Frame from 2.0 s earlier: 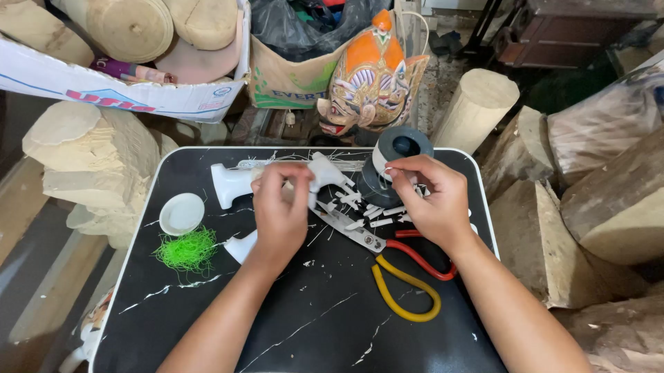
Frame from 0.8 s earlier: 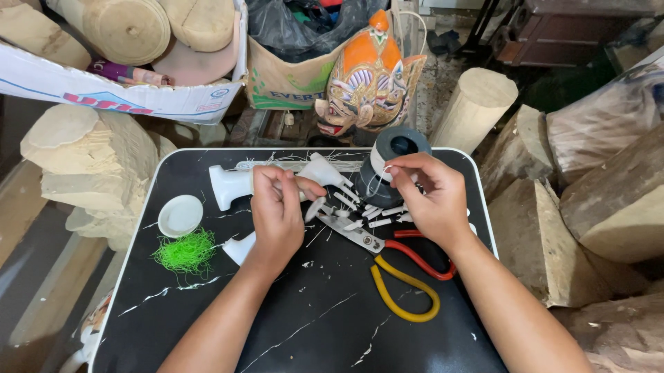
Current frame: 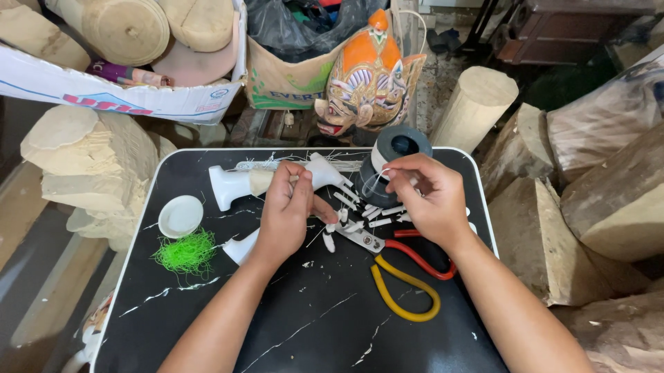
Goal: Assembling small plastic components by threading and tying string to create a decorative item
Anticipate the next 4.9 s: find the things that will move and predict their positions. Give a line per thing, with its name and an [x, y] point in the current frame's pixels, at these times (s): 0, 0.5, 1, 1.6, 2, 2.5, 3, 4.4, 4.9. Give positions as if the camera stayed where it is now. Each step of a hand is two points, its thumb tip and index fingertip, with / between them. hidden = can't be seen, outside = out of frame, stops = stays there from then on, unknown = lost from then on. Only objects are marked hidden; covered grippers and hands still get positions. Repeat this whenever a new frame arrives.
white string loop: [375, 181] [374, 181] [372, 183] [371, 183] [370, 183] [370, 185] [367, 185] [364, 188] [364, 191]
white plastic pendant on thread: [330, 235] [341, 220] [343, 219] [347, 218] [344, 220] [346, 234] [336, 234] [366, 214] [362, 217]
left hand: [304, 178]/[311, 185] [312, 180]/[312, 185] [314, 185]/[317, 193] [342, 211]/[339, 207] [341, 204]/[339, 204] [340, 206]/[334, 214] [333, 204]/[328, 216] [333, 213]/[318, 228] [331, 215]/[316, 229]
right hand: [392, 173]/[387, 168] [398, 172]/[391, 166] [394, 174]/[387, 169] [390, 174]/[385, 171] [390, 175]/[385, 171] [389, 175]/[382, 172] [388, 176]/[380, 174] [378, 180]/[371, 176] [376, 181]/[368, 178]

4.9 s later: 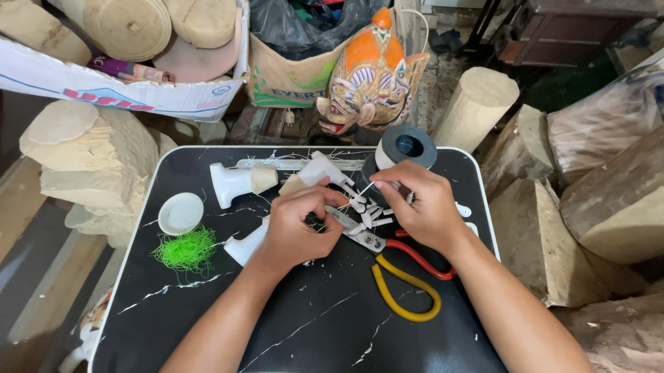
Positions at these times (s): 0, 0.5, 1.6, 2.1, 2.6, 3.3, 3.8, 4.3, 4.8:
white plastic pendant on thread: [364, 214] [360, 222] [351, 211] [351, 214] [353, 216] stops
left hand: [333, 213]/[318, 226] [332, 216]/[317, 229] [341, 203]/[339, 199] [343, 198]/[345, 197] [344, 197]/[347, 196] [354, 203]/[355, 201] [351, 203]/[354, 193] [336, 192]/[347, 180] [342, 209]/[349, 185]
right hand: [379, 178]/[371, 176] [376, 181]/[365, 179] [375, 186]/[365, 182] [373, 190]/[363, 189] [372, 194]/[362, 192] [357, 205]/[353, 188] [362, 200]/[353, 190] stops

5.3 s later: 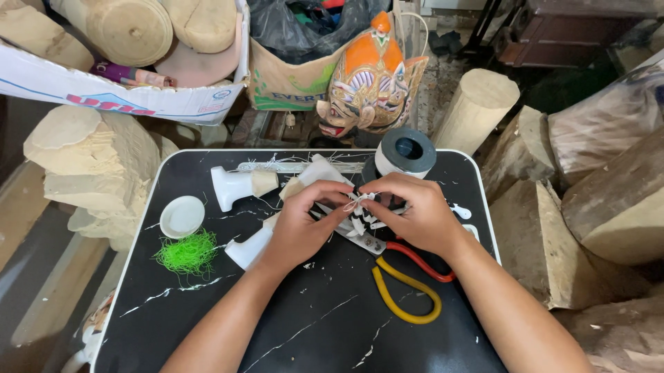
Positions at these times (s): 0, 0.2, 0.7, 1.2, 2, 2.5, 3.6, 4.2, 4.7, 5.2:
left hand: [354, 208]/[355, 187] [354, 206]/[358, 190] [349, 207]/[356, 197] [321, 191]/[332, 190] [330, 204]/[338, 193] [353, 205]/[350, 179] [362, 209]/[357, 198] [356, 208]/[352, 203] [354, 208]/[351, 208] [364, 219]/[357, 185]

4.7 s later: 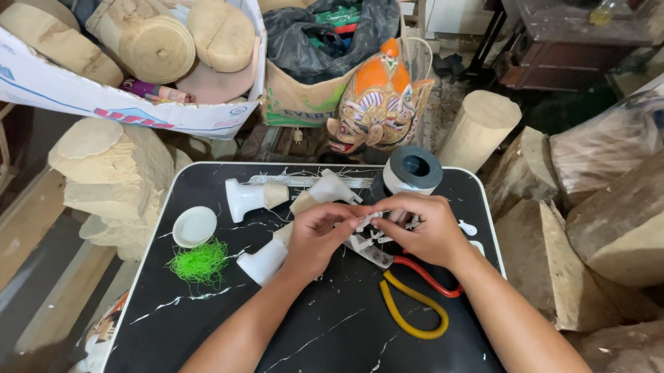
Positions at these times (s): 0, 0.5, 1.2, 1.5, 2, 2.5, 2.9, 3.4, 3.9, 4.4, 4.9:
left hand: [365, 221]/[361, 221] [373, 232]/[368, 199] [369, 218]/[368, 213] [370, 221]/[371, 220] [372, 220]/[373, 221] [357, 218]/[369, 222] [362, 214]/[364, 220] [363, 219]/[362, 219] [358, 216]/[359, 217] [361, 217]/[363, 216] [360, 216]/[367, 214]
right hand: [373, 220]/[370, 209] [376, 218]/[372, 208] [379, 224]/[370, 207] [366, 228]/[365, 217] [375, 219]/[374, 217] [371, 221]/[371, 219] [367, 226]/[366, 235] [367, 225]/[367, 227] [371, 218]/[366, 219] [374, 212]/[373, 208] [373, 217]/[367, 213]

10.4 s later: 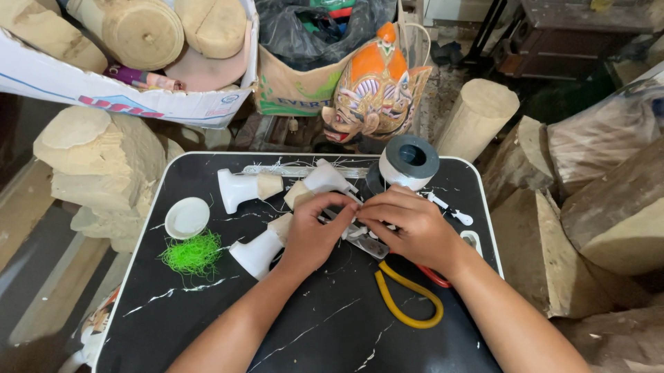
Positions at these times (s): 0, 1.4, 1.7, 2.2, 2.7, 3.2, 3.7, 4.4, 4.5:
right hand: [361, 214]/[358, 219] [368, 208]/[365, 202] [368, 212]/[363, 205] [359, 216]/[364, 212] [362, 215]/[359, 217] [364, 211]/[362, 211] [367, 207]/[362, 204] [364, 207]/[360, 197] [364, 207]/[365, 194]

